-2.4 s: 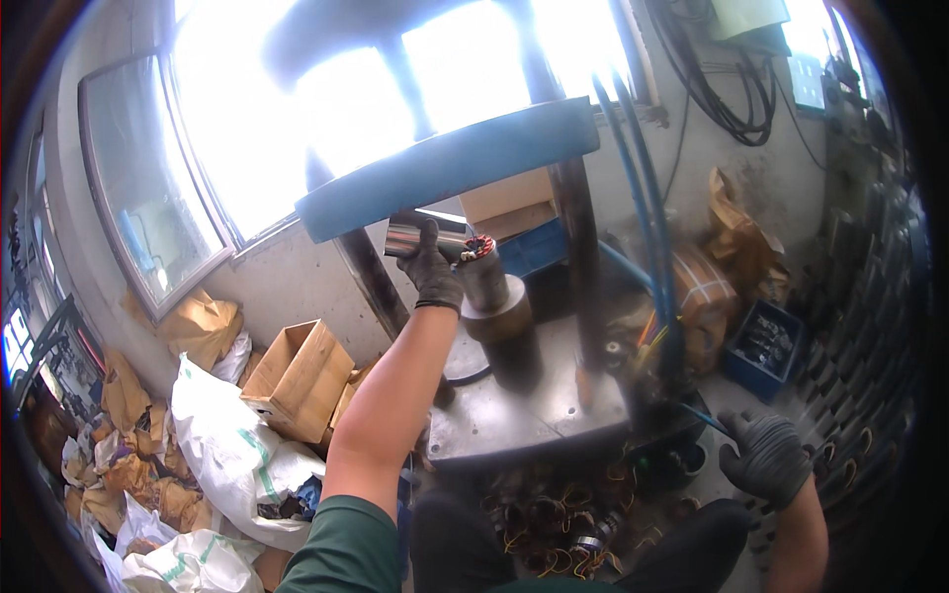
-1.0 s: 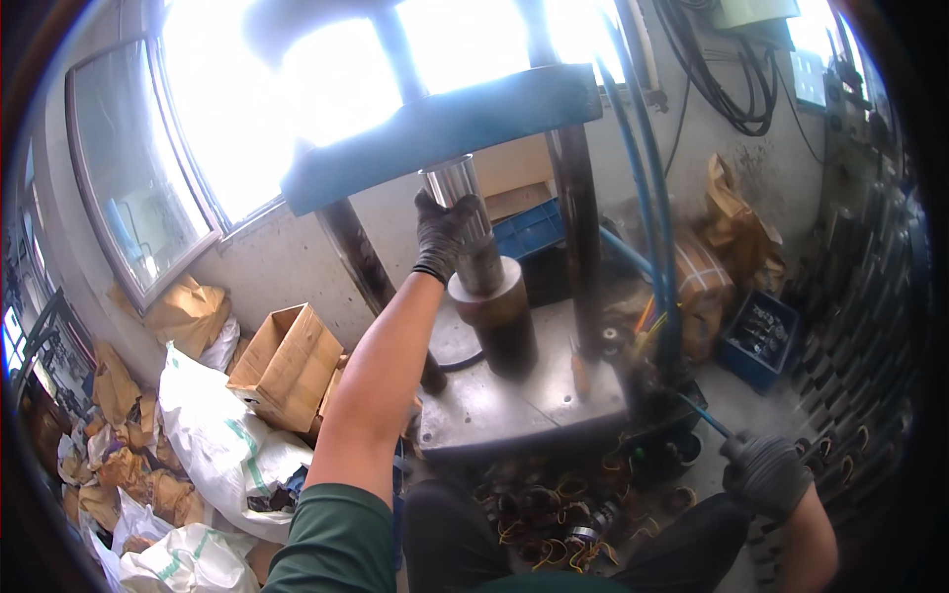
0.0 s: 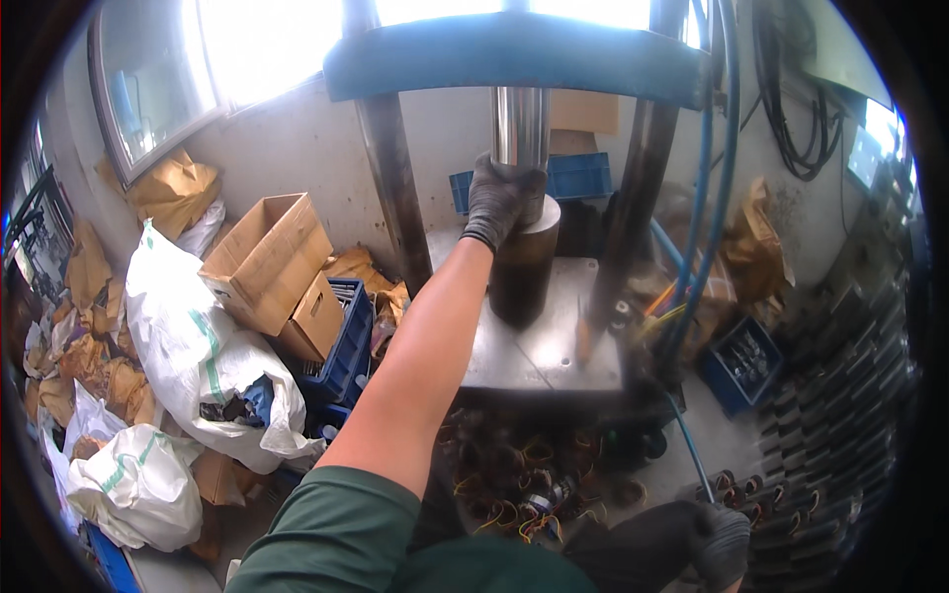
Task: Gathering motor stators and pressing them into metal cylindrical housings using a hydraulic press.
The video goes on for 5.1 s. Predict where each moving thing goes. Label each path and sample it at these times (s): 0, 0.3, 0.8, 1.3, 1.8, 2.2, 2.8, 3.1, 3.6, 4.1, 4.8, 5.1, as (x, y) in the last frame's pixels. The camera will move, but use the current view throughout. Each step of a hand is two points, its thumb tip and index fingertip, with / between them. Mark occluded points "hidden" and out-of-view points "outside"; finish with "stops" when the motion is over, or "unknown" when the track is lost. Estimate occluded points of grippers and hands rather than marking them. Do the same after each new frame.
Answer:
shiny cylindrical motor housing with stator: (519, 133) (520, 140) (520, 139) (524, 141) (522, 148) (522, 154) (523, 160) (522, 164) (526, 165) stops
blue press control lever: (691, 449) (692, 448) (718, 391) (689, 454) (691, 450) (691, 450) (691, 448) stops
left hand: (542, 174)/(508, 157) (544, 175)/(514, 154) (536, 182)/(500, 146) (535, 160)/(529, 147) (532, 171)/(507, 153) (538, 175)/(507, 154) (541, 181)/(509, 163) (540, 184)/(509, 168) (543, 186)/(511, 172) stops
right hand: (692, 522)/(700, 519) (691, 519)/(694, 513) (765, 356)/(769, 342) (678, 529)/(689, 527) (692, 522)/(697, 512) (692, 520)/(698, 514) (695, 518)/(699, 513) (695, 519)/(699, 510) (702, 517)/(705, 506) (704, 523)/(709, 520) (706, 513)/(710, 507) (704, 533)/(710, 520)

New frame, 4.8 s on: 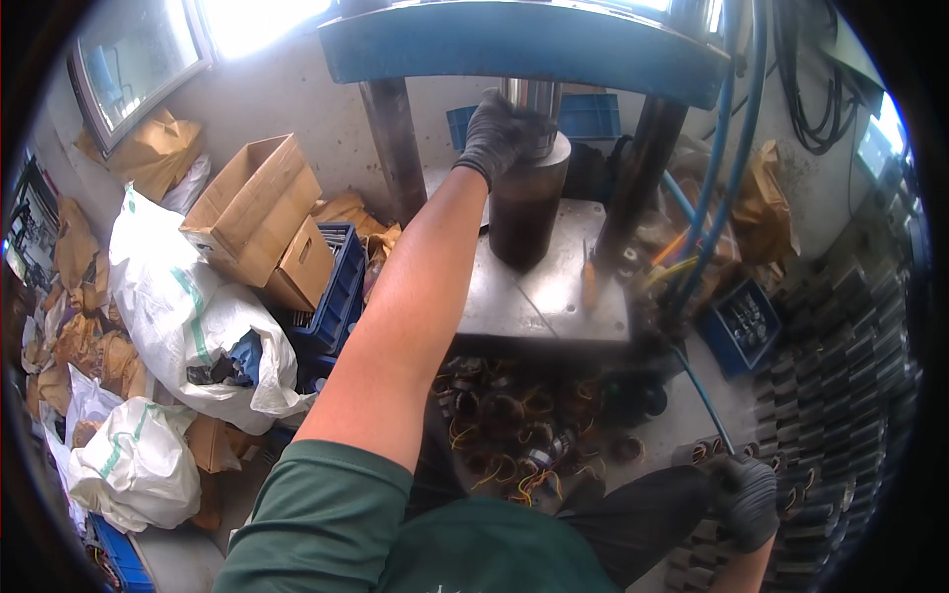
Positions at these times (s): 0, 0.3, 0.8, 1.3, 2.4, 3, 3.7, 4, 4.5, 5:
shiny cylindrical motor housing with stator: (534, 101) (534, 103) (531, 101) (528, 124) (490, 277) (488, 291) (484, 284) (499, 291) (567, 369) (657, 476)
short grey steel sleeve: (538, 145) (541, 146) (540, 144) hidden hidden hidden (590, 155) (571, 135) (551, 121) (551, 121)
blue press control lever: (706, 402) (706, 405) (711, 379) stops
left hand: (550, 124)/(511, 108) (555, 123)/(518, 112) (551, 118)/(502, 95) (543, 163)/(509, 125) (482, 245)/(446, 234) (464, 230)/(461, 242) (453, 232)/(456, 240) (470, 231)/(473, 238) (552, 446)/(564, 433) (498, 292)/(488, 253)
right hand: (712, 481)/(716, 475) (707, 501)/(714, 488) (792, 346)/(794, 336) (786, 312)/(807, 277) (489, 317)/(509, 270) (492, 343)/(517, 289) (530, 181)/(568, 136) (544, 154)/(576, 132) (552, 427)/(543, 414) (701, 496)/(684, 473)

